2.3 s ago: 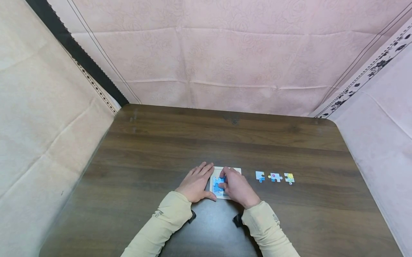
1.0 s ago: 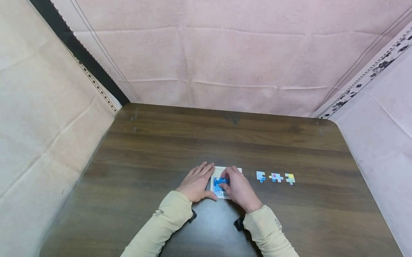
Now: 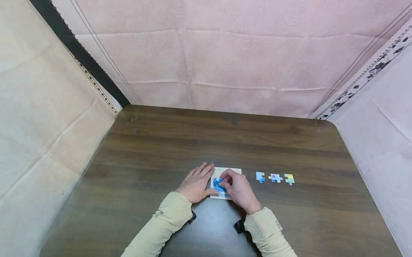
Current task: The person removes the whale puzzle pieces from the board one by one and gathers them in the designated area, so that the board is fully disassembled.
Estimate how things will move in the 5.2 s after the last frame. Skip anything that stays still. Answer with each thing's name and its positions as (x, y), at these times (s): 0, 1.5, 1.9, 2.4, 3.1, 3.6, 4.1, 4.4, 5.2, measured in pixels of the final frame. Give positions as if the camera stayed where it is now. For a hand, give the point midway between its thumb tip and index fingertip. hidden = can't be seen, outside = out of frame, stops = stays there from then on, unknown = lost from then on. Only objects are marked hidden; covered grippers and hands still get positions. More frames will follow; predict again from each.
blue puzzle piece with white-streaked edge: (219, 181) (260, 184) (261, 188) stops
right hand: (218, 182) (262, 185) (263, 188) (264, 190) (264, 191) (264, 191) (263, 190) (259, 183) (225, 184)

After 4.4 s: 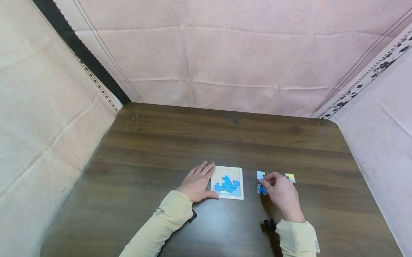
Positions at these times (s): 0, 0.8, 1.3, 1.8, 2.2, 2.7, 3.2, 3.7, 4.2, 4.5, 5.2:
solid blue puzzle piece: (227, 182) (227, 182) (227, 182) (227, 182) (227, 181) (225, 182) (226, 181) (226, 181) (226, 181) (233, 179) (278, 188)
right hand: (260, 182) (226, 183) (226, 184) (225, 182) (225, 181) (225, 182) (226, 180) (227, 180) (227, 179) (235, 176) (280, 185)

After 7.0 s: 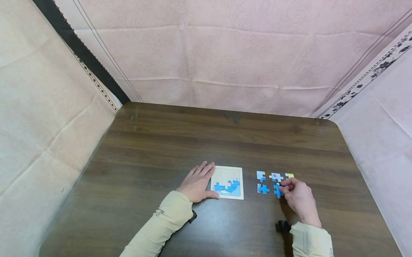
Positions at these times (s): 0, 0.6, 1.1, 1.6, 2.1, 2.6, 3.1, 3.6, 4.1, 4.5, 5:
right hand: (280, 188) (258, 179) (239, 180) (233, 181) stops

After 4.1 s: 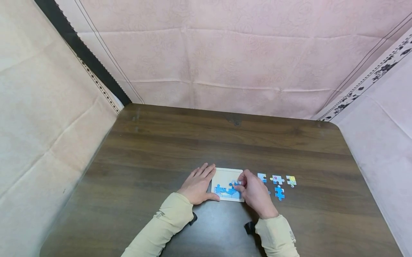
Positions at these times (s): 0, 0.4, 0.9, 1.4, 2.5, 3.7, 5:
blue and pale pink puzzle piece: (236, 183) (236, 183) (235, 182) (235, 185) (280, 184) (292, 193) (292, 194)
right hand: (236, 185) (234, 185) (234, 183) (236, 186) (282, 181) (295, 190) (296, 191)

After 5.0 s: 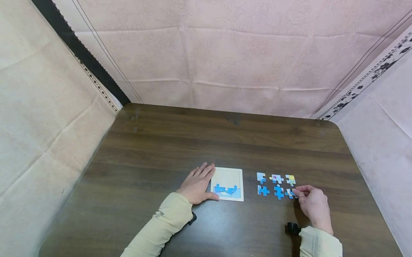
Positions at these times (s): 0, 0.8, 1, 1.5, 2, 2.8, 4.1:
right hand: (295, 191) (295, 191) (295, 191) (293, 186) (263, 181) (224, 186) (218, 193)

